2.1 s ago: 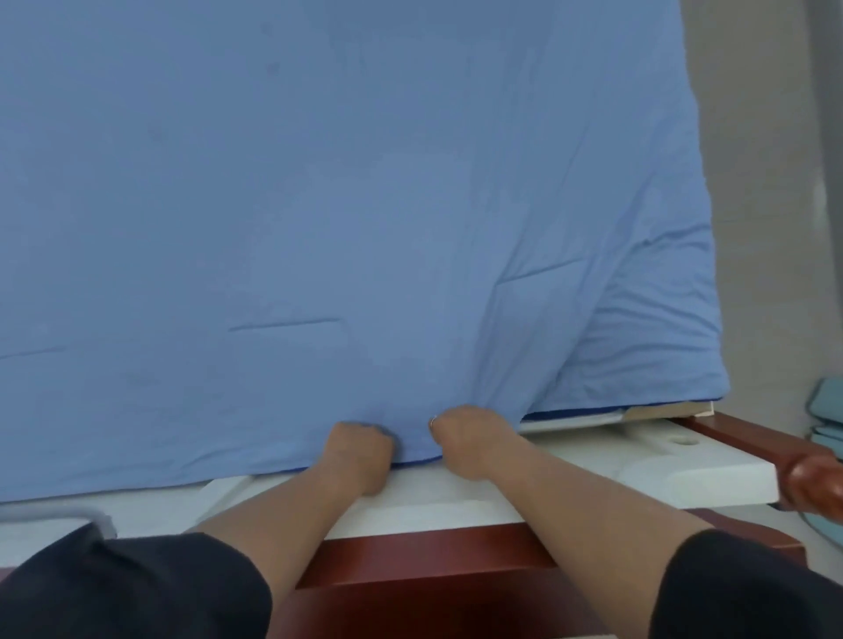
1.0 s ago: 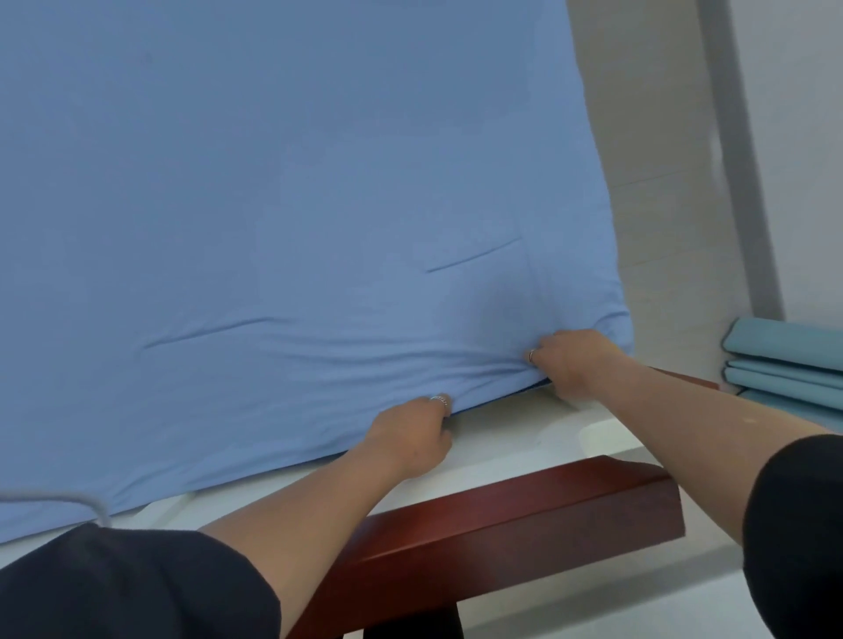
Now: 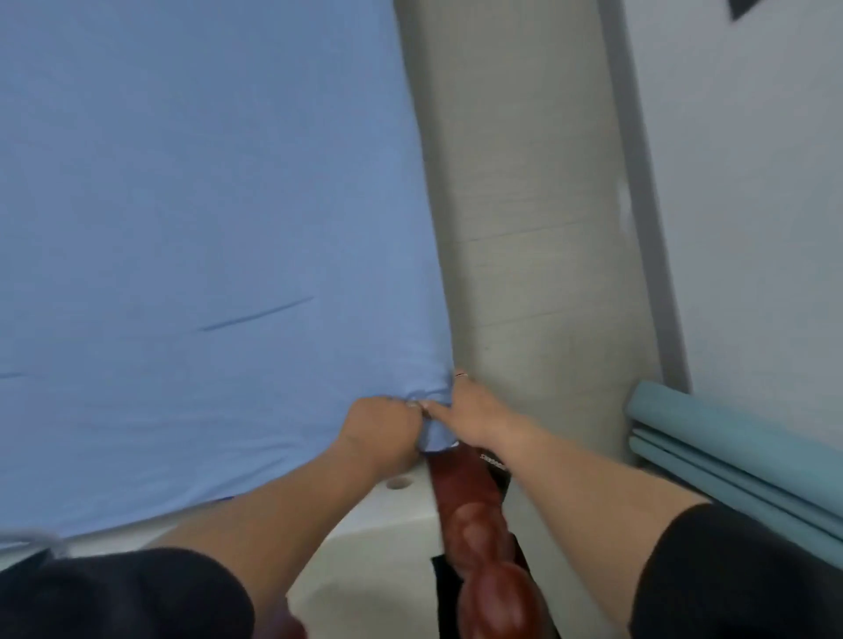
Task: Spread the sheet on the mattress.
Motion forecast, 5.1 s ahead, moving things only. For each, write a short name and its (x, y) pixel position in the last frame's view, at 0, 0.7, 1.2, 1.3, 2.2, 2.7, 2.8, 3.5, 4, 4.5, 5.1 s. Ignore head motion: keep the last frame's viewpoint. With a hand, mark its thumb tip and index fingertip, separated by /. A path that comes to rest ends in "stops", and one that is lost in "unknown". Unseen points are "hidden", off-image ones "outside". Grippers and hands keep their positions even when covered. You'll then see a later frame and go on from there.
blue bed sheet: (217, 250) (199, 246) (193, 205) (193, 205) (297, 264) (313, 295) (321, 295) (321, 289) (226, 154) stops
left hand: (412, 429)/(410, 415) (433, 453)/(427, 448) (458, 360)/(458, 372) (480, 302)/(480, 312) (449, 262)/(452, 258) (453, 269)/(468, 269) (451, 269)/(463, 270) (465, 359)/(459, 362) (471, 362)/(478, 353) (420, 33)/(426, 29) outside
right hand: (418, 404)/(440, 386) (470, 426)/(473, 425) (485, 308)/(501, 313) (487, 250)/(499, 258) (426, 167)/(432, 187) (431, 183)/(439, 199) (429, 186)/(438, 202) (442, 283)/(436, 281) (444, 274)/(440, 271) outside outside

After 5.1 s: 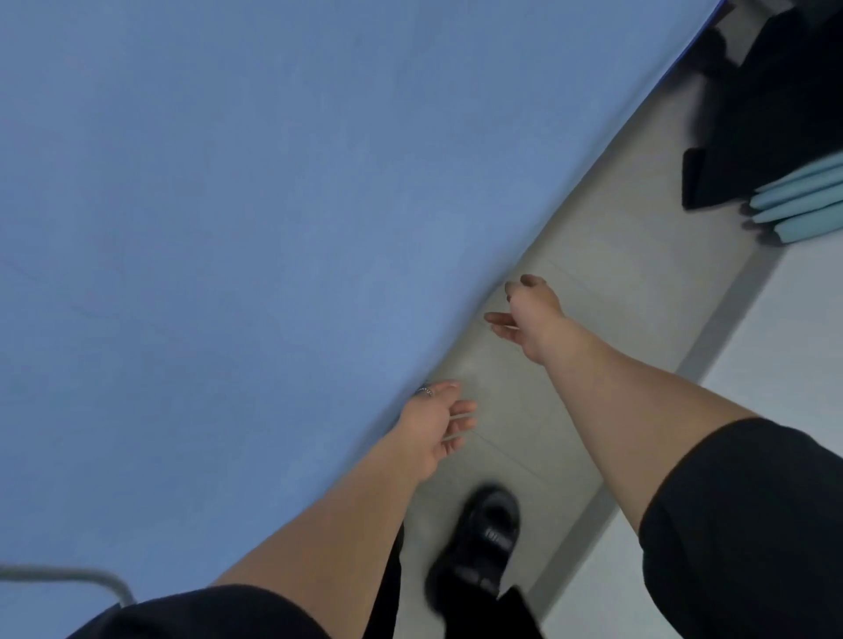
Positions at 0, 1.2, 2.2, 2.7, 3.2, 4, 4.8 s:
blue bed sheet: (263, 244) (263, 244) (495, 16) (503, 56) outside outside outside
left hand: (454, 388)/(460, 386) (476, 350)/(490, 360) (653, 76)/(649, 82) (625, 113)/(625, 112) (695, 49)/(712, 49) outside outside
right hand: (508, 289)/(519, 277) (564, 240)/(555, 259) outside/(705, 10) unknown

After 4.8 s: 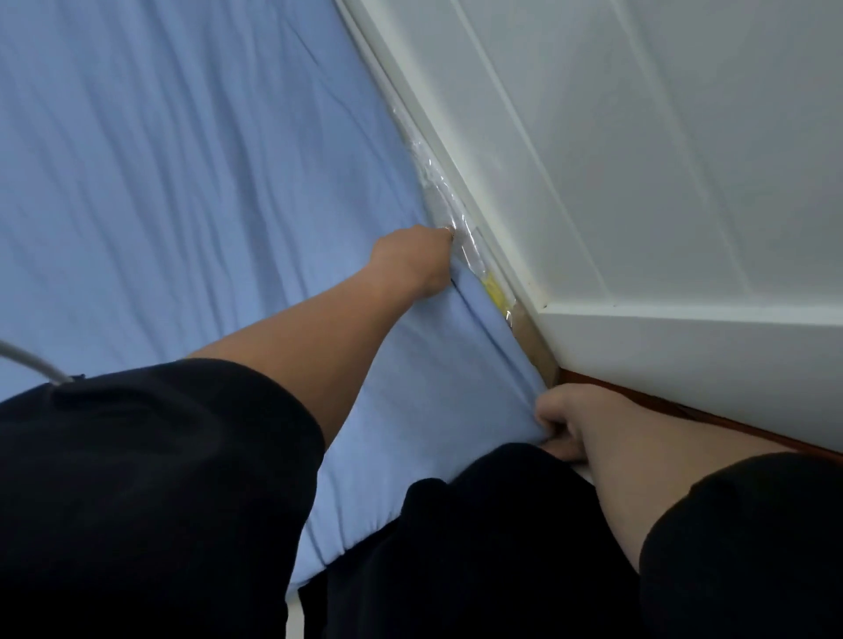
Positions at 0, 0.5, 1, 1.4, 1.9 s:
blue bed sheet: (211, 198) (246, 230) (222, 243) (133, 270) (59, 298)
left hand: (428, 257)/(445, 233) (476, 263)/(486, 232) (433, 358)/(405, 282) (322, 387)/(286, 320) (188, 396)/(131, 343)

